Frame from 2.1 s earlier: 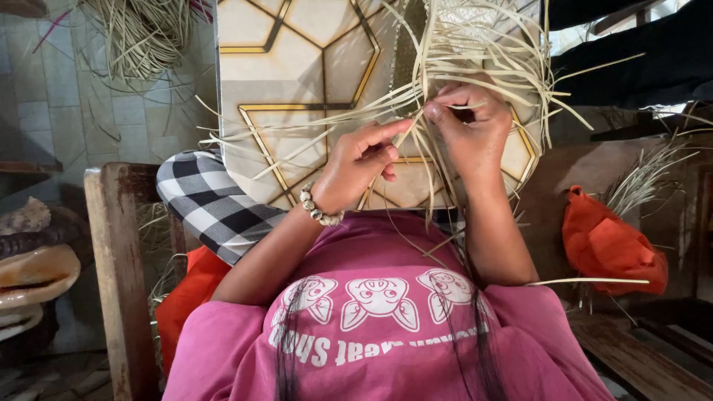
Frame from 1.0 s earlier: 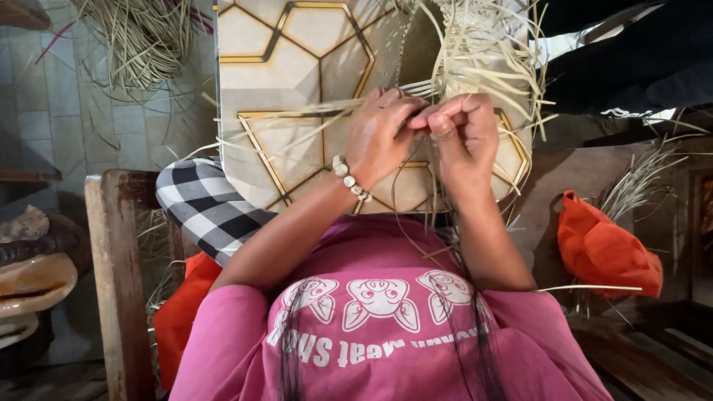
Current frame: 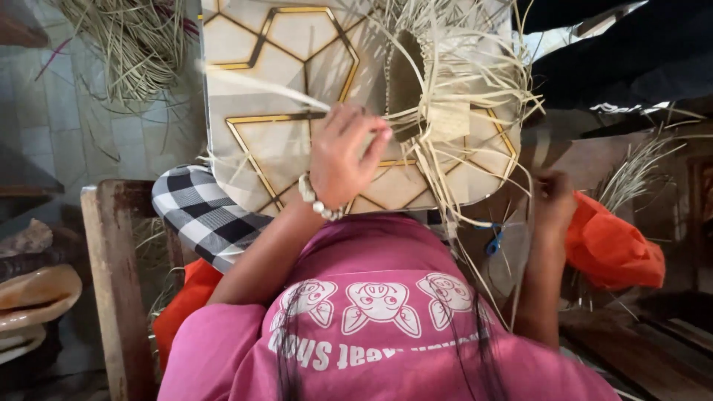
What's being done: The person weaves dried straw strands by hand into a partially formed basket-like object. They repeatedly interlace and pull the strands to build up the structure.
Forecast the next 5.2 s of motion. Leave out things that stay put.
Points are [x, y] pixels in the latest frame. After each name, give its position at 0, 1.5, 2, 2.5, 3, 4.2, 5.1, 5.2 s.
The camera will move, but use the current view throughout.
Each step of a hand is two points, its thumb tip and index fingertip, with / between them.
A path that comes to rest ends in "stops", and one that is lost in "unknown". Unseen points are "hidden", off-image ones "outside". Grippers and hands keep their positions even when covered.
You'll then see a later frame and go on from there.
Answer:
partly woven straw basket: [448, 76] [406, 71] [417, 69] [405, 65] [391, 61] [393, 66] [389, 78] [387, 77]
left hand: [389, 130]/[387, 126] [375, 136]/[377, 137] [370, 127]/[372, 126] [360, 128]/[359, 128] [376, 137]/[360, 141] [364, 126]/[366, 127] [357, 124]/[361, 128] [356, 124]/[360, 128]
right hand: [536, 180]/[544, 177] [384, 137]/[394, 134] [382, 125]/[381, 123] [361, 124]/[366, 123] [348, 96]/[346, 105] [378, 106]/[373, 110] [369, 151]/[384, 91] [407, 102]/[413, 69]

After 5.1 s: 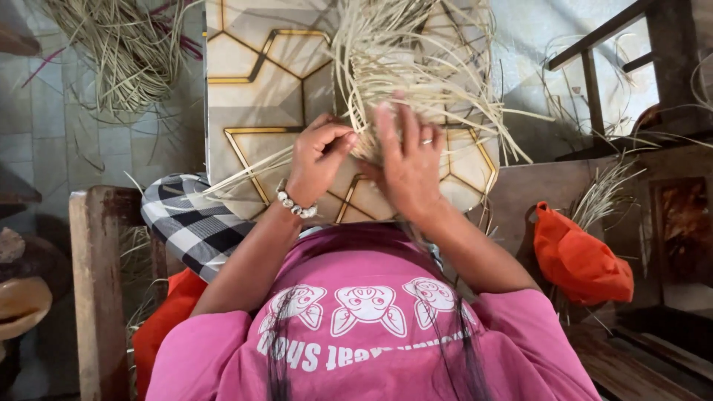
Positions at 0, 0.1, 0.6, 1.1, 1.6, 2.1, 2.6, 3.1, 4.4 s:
partly woven straw basket: [384, 95] [382, 94] [391, 88] [400, 116] [426, 104] [432, 100] [429, 102] [430, 101] [424, 107]
left hand: [354, 135]/[357, 139] [353, 135]/[356, 139] [361, 140]/[361, 133] [368, 151]/[368, 157] [369, 119]/[371, 112] [369, 124]/[364, 126] [371, 131]/[369, 134] [373, 127]/[368, 135] [386, 153]/[375, 148]
right hand: [362, 161]/[380, 106] [399, 118]/[406, 88] [472, 181]/[467, 136] [367, 100]/[378, 92] [423, 85]/[420, 97] [395, 105]/[382, 95] [373, 119]/[368, 73] [408, 109]/[411, 111] [378, 129]/[379, 133]

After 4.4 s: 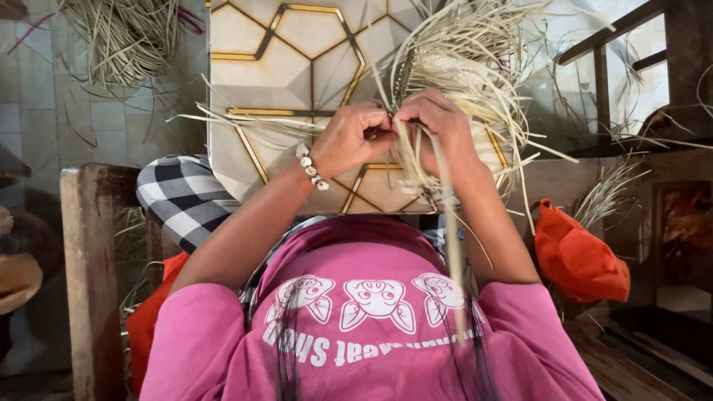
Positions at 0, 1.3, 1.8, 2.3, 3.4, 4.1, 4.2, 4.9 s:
left hand: [401, 142]/[389, 136] [400, 134]/[396, 133] [399, 137]/[394, 132] [401, 137]/[399, 134] [394, 126]/[398, 118] [397, 130]/[397, 132] [398, 130]/[395, 134] [401, 128]/[400, 120]
right hand: [396, 116]/[397, 121] [404, 148]/[405, 139] [405, 123]/[402, 121] [403, 124]/[407, 128] [415, 139]/[401, 139] [405, 118]/[411, 104] [403, 126]/[406, 121] [414, 144]/[417, 142]

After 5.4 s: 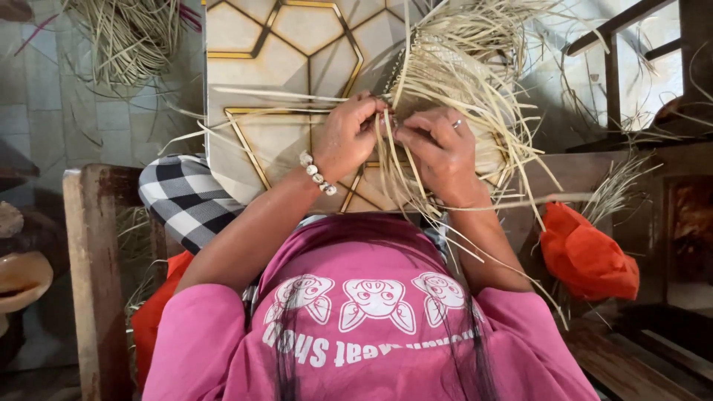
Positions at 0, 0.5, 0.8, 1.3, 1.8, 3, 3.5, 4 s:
left hand: [389, 120]/[389, 111] [385, 120]/[389, 114] [389, 129]/[389, 124] [395, 125]/[389, 125] [398, 132]/[391, 129] [419, 154]/[395, 150] [365, 75]/[351, 75] [392, 97]/[384, 103]
right hand: [399, 131]/[397, 135] [399, 121]/[391, 120] [396, 137]/[392, 136] [399, 136]/[395, 129] [394, 113]/[396, 110] [381, 199]/[387, 186] [389, 206]/[383, 180] [450, 209]/[450, 199]

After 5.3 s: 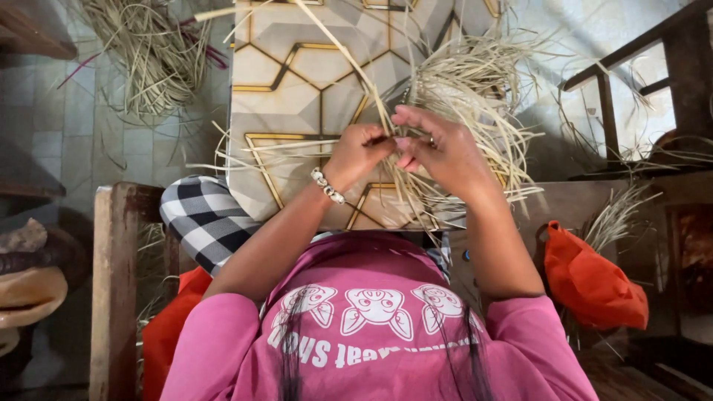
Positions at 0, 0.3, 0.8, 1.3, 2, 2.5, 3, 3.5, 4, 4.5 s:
left hand: [392, 143]/[389, 146] [394, 151]/[392, 149] [387, 159]/[383, 157] [389, 162]/[384, 157] [257, 149]/[260, 139] [387, 135]/[388, 136] [389, 144]/[390, 144] [383, 147]/[383, 150] [391, 146]/[397, 143] [401, 143]/[402, 141]
right hand: [407, 142]/[399, 112] [402, 140]/[393, 107] [393, 151]/[391, 146] [397, 154]/[397, 157] [404, 148]/[398, 153] [411, 133]/[410, 143] [413, 134]/[410, 147] [408, 145]/[403, 152] [407, 131]/[407, 138] [403, 121]/[412, 134]

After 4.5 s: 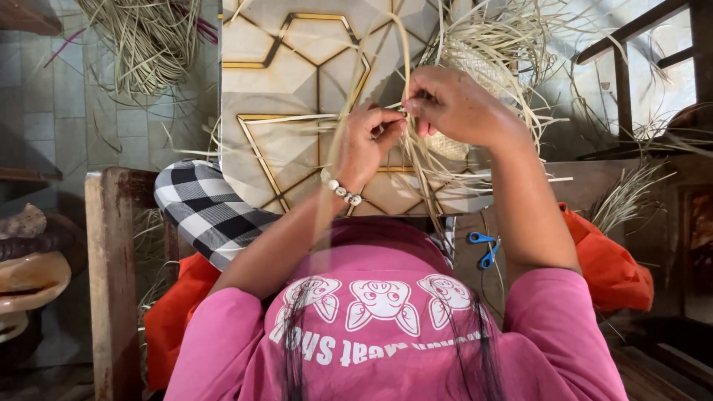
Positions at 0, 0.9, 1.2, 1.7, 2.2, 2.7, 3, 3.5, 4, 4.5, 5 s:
partly woven straw basket: [462, 95] [455, 91] [452, 89] [456, 85] [448, 73] [442, 72] [444, 76] [455, 79] [445, 75] [453, 84] [450, 79]
left hand: [403, 125]/[404, 123] [393, 122]/[394, 115] [397, 119]/[396, 112] [405, 119]/[405, 117] [412, 96]/[406, 100] [404, 95]/[396, 93] [407, 103]/[400, 101] [414, 113]/[404, 118] [407, 105]/[400, 101] [415, 120]/[395, 129] [411, 103]/[404, 112]
right hand: [405, 101]/[415, 116] [409, 127]/[408, 126] [396, 154]/[398, 154] [452, 161]/[441, 153] [493, 154]/[501, 157] [513, 168]/[516, 169] [441, 122]/[432, 116] [395, 78]/[398, 79] [422, 86]/[413, 90] [413, 30]/[403, 49] [423, 70]/[427, 98]

